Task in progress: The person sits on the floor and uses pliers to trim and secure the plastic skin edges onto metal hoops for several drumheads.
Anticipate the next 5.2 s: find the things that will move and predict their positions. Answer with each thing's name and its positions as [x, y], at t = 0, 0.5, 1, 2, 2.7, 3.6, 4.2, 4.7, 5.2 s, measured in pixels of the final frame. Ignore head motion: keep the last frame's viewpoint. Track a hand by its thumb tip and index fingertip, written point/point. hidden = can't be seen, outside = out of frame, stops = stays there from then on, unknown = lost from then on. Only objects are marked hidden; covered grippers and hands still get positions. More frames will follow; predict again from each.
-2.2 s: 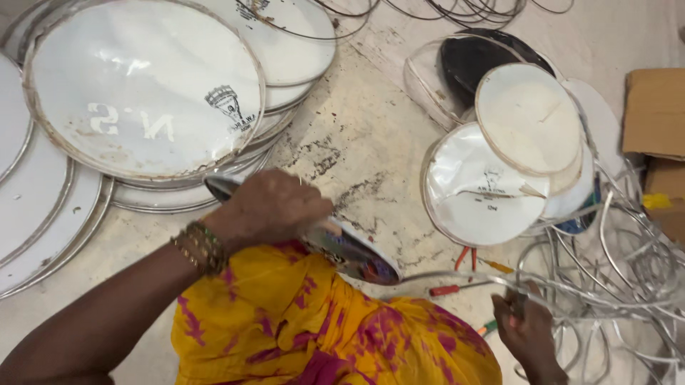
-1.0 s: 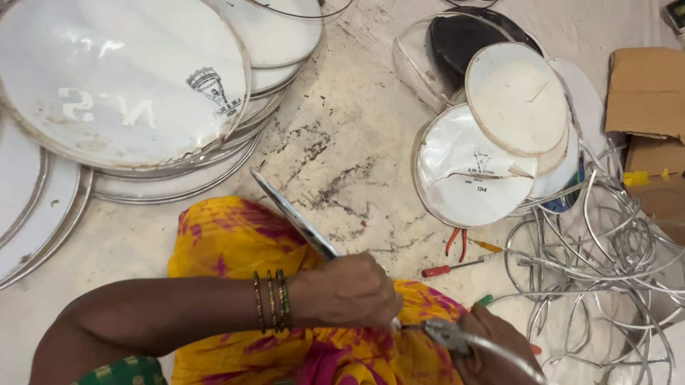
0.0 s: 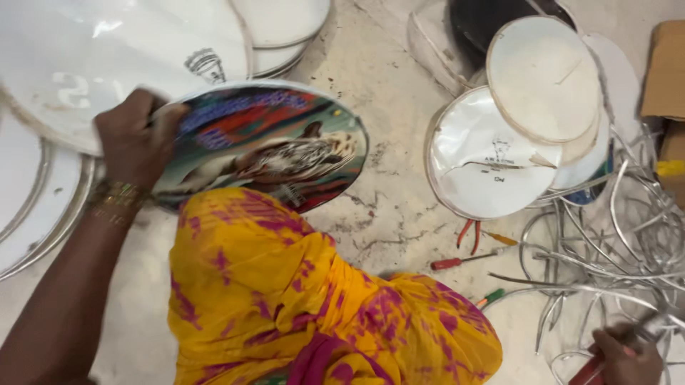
tiger-print drumhead skin: [257, 147] [366, 83] [375, 116] [344, 132] [327, 90] [323, 93] [357, 67] [606, 64] [529, 119]
curved silver metal rim strip: [610, 294] [511, 203] [498, 227] [480, 226] stops
large red-handled pliers: [615, 351] [483, 223] [455, 231] stops
thin dark wire hoop: [257, 147] [365, 83] [375, 116] [474, 152] [581, 243] hidden hidden hidden hidden
left hand: [179, 106]/[162, 116] [293, 70]/[290, 75] [336, 130]/[340, 136] [260, 106]/[271, 116] [240, 107]/[256, 110] [239, 111]/[253, 112] [241, 99]/[254, 103] [268, 105]/[266, 111] [276, 109]/[269, 111]
right hand: [592, 326]/[601, 333] [474, 216]/[479, 216] [465, 198]/[471, 190] [561, 185]/[554, 177] [648, 242]/[647, 227] [439, 96]/[456, 96] [424, 149]/[425, 139] [565, 136]/[566, 135] [528, 169]/[539, 171]

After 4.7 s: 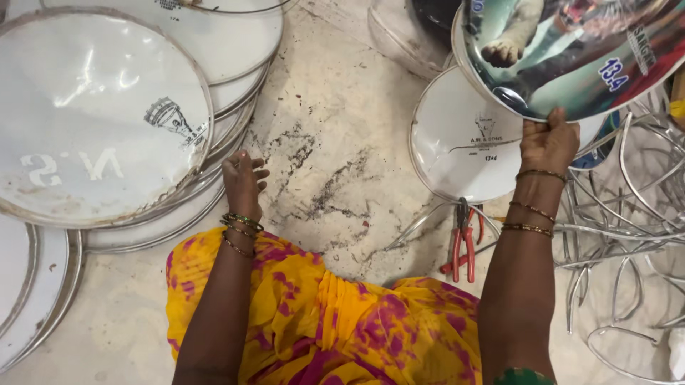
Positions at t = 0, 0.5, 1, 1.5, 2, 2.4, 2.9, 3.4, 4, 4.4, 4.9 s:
tiger-print drumhead skin: [573, 32] [487, 72] stops
curved silver metal rim strip: [487, 219] [487, 219] [487, 219] [526, 283] [616, 289] outside outside [680, 253] hidden hidden hidden
large red-handled pliers: [462, 237] [462, 237] [462, 237] [462, 237] [463, 220] [423, 225] stops
white drumhead skin marked S.N: [94, 118] [94, 118] [94, 118] [94, 118] [94, 118] [94, 118] [94, 118] [94, 118] [94, 118] [94, 118] [136, 124]
left hand: [245, 152]/[247, 156] [255, 153]/[250, 155] [263, 158]/[259, 158] [264, 160]/[261, 160] [263, 158]/[260, 158] [262, 158]/[259, 158] [262, 161]/[257, 162] [262, 158]/[256, 159] [284, 162]/[278, 161] [210, 156]/[212, 152] [140, 203]/[141, 200]
right hand: [556, 111]/[558, 109] [528, 151]/[543, 150] [525, 296]/[542, 291] [503, 309]/[506, 322] [608, 342]/[603, 335] outside outside/[682, 323] [633, 238]/[647, 227] [425, 239]/[432, 229] [419, 245]/[429, 240] [420, 253]/[425, 246]

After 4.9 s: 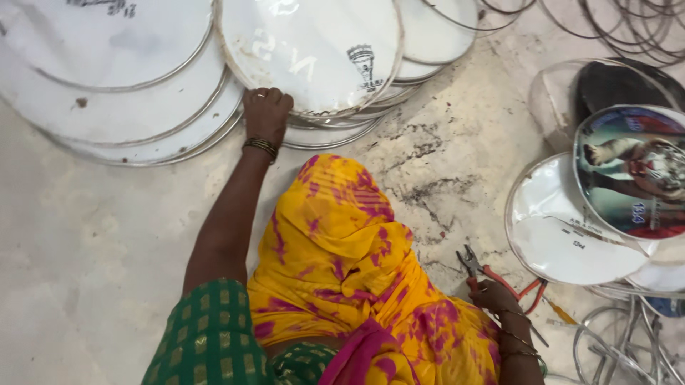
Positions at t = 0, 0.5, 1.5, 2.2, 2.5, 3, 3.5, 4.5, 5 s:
white drumhead skin marked S.N: [310, 43] [393, 25] [493, 214] [487, 226] [481, 214] [478, 214] [584, 229] outside outside
rusty brown wire hoop: hidden [410, 31] [588, 270] [580, 285] [592, 279] [588, 279] [516, 258] [381, 128] [391, 137]
left hand: [286, 106]/[289, 103] [426, 41]/[417, 29] [580, 225]/[575, 207] [577, 250]/[542, 231] [594, 288]/[613, 283] [587, 282]/[586, 276] [428, 294]/[417, 261] [336, 205]/[312, 181] [353, 202]/[329, 187]
right hand: [464, 292]/[471, 290] [493, 261]/[504, 253] [602, 254]/[627, 246] [597, 271]/[581, 274] [591, 269]/[575, 281] [602, 233]/[592, 246] outside outside outside

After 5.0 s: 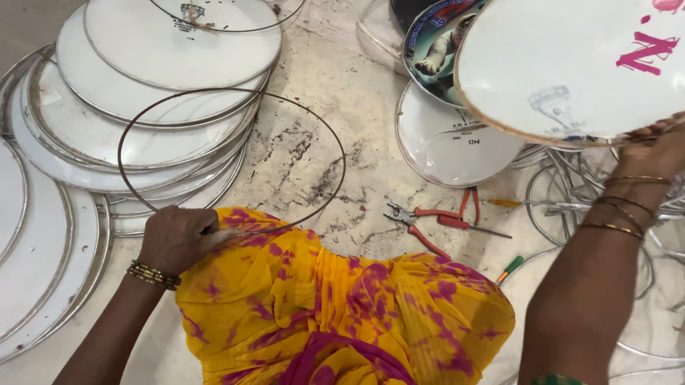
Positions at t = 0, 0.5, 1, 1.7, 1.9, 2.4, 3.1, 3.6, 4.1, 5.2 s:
white drumhead skin marked S.N: [578, 59] [510, 75] [472, 58] stops
rusty brown wire hoop: [231, 163] [233, 165] [245, 135] [291, 82] [335, 109] [285, 73] [200, 9] stops
white A.W. & Sons drumhead with silver rim: [11, 198] [11, 198] [11, 198] [11, 198] [11, 198] [11, 198] [11, 198] [11, 198] [11, 198] outside
left hand: [236, 233]/[206, 236] [240, 237]/[209, 240] [227, 176]/[200, 187] [221, 133]/[246, 149] [274, 148]/[298, 152] [278, 190]/[263, 157] [250, 198]/[247, 182] [144, 234]/[141, 234] [63, 281]/[73, 276] outside
right hand: [683, 115]/[670, 118] [554, 119]/[553, 115] [481, 105]/[489, 91] [335, 163]/[324, 169] [329, 184]/[324, 180] [363, 10]/[354, 16] [377, 190]/[374, 186] [379, 186]/[378, 182] [382, 191]/[382, 189] [385, 204]/[386, 200]

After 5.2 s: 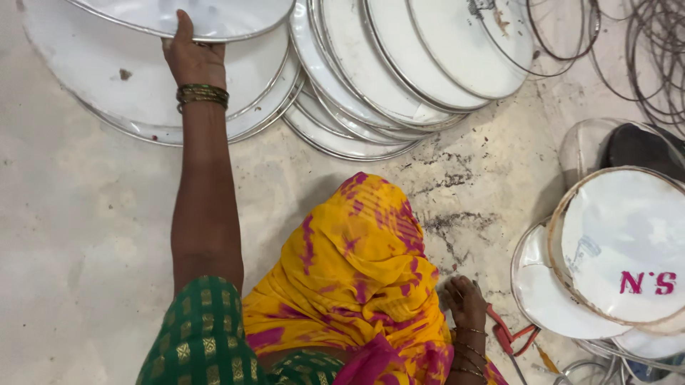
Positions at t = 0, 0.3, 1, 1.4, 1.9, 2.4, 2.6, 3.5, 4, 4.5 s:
white A.W. & Sons drumhead with silver rim: [182, 9] [245, 9] [601, 182] [594, 222] [605, 239] [538, 203] [558, 236] [569, 217] [572, 227] [571, 227]
left hand: [179, 10]/[186, 13] [242, 23]/[248, 18] [470, 165]/[475, 158] [484, 187]/[487, 176] [480, 187]/[478, 163] [483, 132]/[506, 141] [477, 126]/[488, 133] [467, 155]/[487, 163] [465, 153]/[484, 160] [464, 150]/[481, 157]
right hand: [462, 279]/[461, 274] [467, 279]/[465, 272] [559, 309]/[554, 291] [573, 319]/[578, 306] [573, 323]/[584, 314] [545, 314]/[550, 304] [536, 312]/[533, 302] [585, 330]/[594, 318] [594, 339]/[602, 324] [595, 341]/[605, 326]

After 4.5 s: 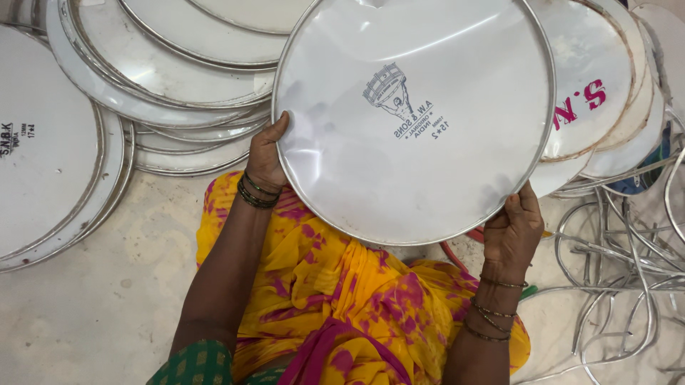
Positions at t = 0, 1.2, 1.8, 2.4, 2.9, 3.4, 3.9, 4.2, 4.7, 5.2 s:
large red-handled pliers: [455, 248] [455, 248] [455, 248] [455, 248] [455, 248] [455, 248] [455, 248] [450, 222] [438, 213] [471, 172]
white A.W. & Sons drumhead with silver rim: [413, 112] [433, 114] [523, 133] [544, 192] [561, 20] [391, 52] [329, 88] [342, 94] [352, 95] [348, 94]
left hand: [284, 112]/[307, 106] [283, 112]/[314, 104] [360, 121]/[366, 134] [400, 148]/[410, 142] [326, 114]/[321, 72] [287, 71]/[306, 57] [248, 85]/[267, 72] [250, 89]/[272, 77] [245, 89]/[267, 74] [238, 90]/[261, 78]
right hand: [511, 192]/[518, 172] [520, 196]/[524, 170] outside outside outside [467, 142]/[462, 132] [472, 224]/[473, 213] [452, 254]/[458, 233] [451, 233]/[459, 235] [529, 232]/[514, 237]

